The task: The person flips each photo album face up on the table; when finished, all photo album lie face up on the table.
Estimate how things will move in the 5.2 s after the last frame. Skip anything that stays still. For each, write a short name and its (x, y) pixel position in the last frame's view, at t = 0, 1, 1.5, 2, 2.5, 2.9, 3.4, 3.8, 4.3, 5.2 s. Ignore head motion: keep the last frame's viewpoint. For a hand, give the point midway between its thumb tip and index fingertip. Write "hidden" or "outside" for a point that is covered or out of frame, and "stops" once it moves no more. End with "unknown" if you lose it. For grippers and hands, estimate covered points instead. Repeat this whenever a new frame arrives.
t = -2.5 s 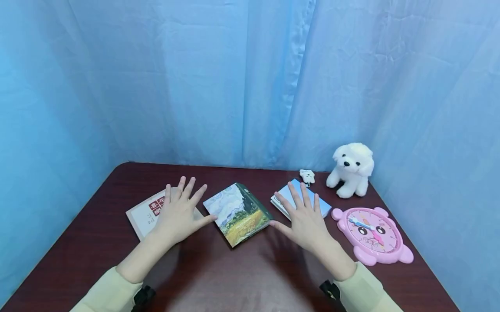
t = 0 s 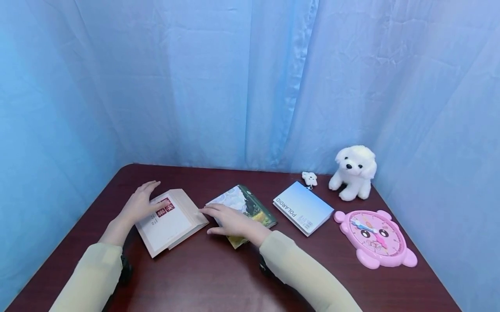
beige photo album with red characters: (168, 222) (168, 222) (168, 223) (169, 221) (171, 219) (175, 214) (177, 211) (175, 208) (174, 203) (172, 197)
left hand: (169, 191) (172, 197) (172, 195) (176, 192) (176, 187) (174, 183) (169, 181) (164, 180) (164, 173) (164, 165)
right hand: (208, 219) (203, 219) (202, 218) (201, 215) (201, 211) (201, 205) (201, 198) (197, 201) (187, 205) (187, 210)

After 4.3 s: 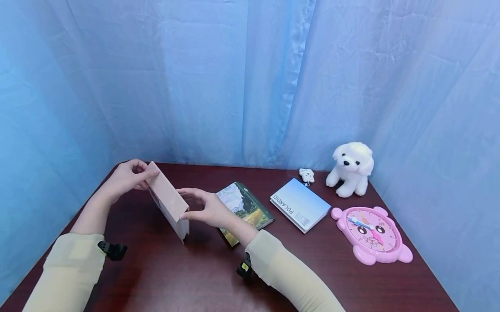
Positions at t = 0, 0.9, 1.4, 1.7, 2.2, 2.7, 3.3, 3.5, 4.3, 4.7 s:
beige photo album with red characters: (170, 202) (167, 196) (168, 195) (168, 194) (165, 192) (162, 193) (163, 198) (164, 200) (164, 218) (162, 222)
left hand: (159, 170) (160, 163) (162, 163) (159, 163) (155, 161) (151, 162) (151, 169) (153, 172) (155, 199) (154, 202)
right hand: (183, 203) (183, 208) (184, 211) (188, 206) (198, 195) (199, 197) (193, 208) (194, 210) (195, 220) (193, 222)

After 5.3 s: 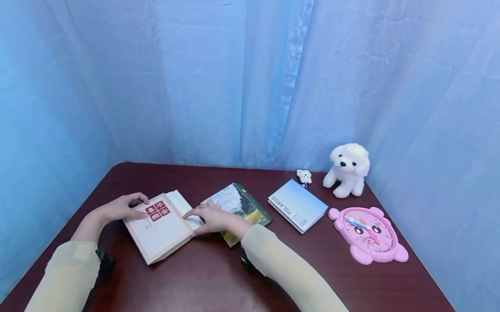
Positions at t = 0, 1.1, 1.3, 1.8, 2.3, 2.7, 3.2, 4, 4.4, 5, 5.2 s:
left hand: (155, 208) (171, 200) (180, 194) (208, 187) (227, 185) (234, 190) (239, 196) (238, 193) (238, 192) (240, 184) (240, 180)
right hand: (192, 225) (201, 220) (207, 217) (235, 202) (259, 203) (267, 213) (265, 214) (264, 211) (265, 211) (269, 205) (270, 203)

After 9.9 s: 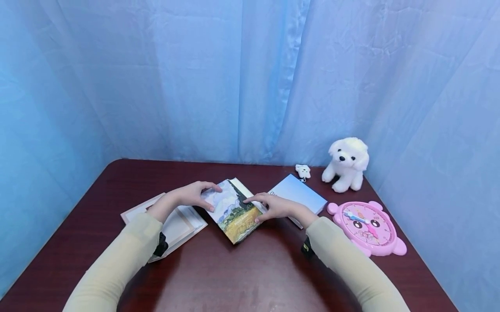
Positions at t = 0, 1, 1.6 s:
left hand: (224, 199) (222, 204) (240, 196)
right hand: (252, 210) (254, 213) (275, 199)

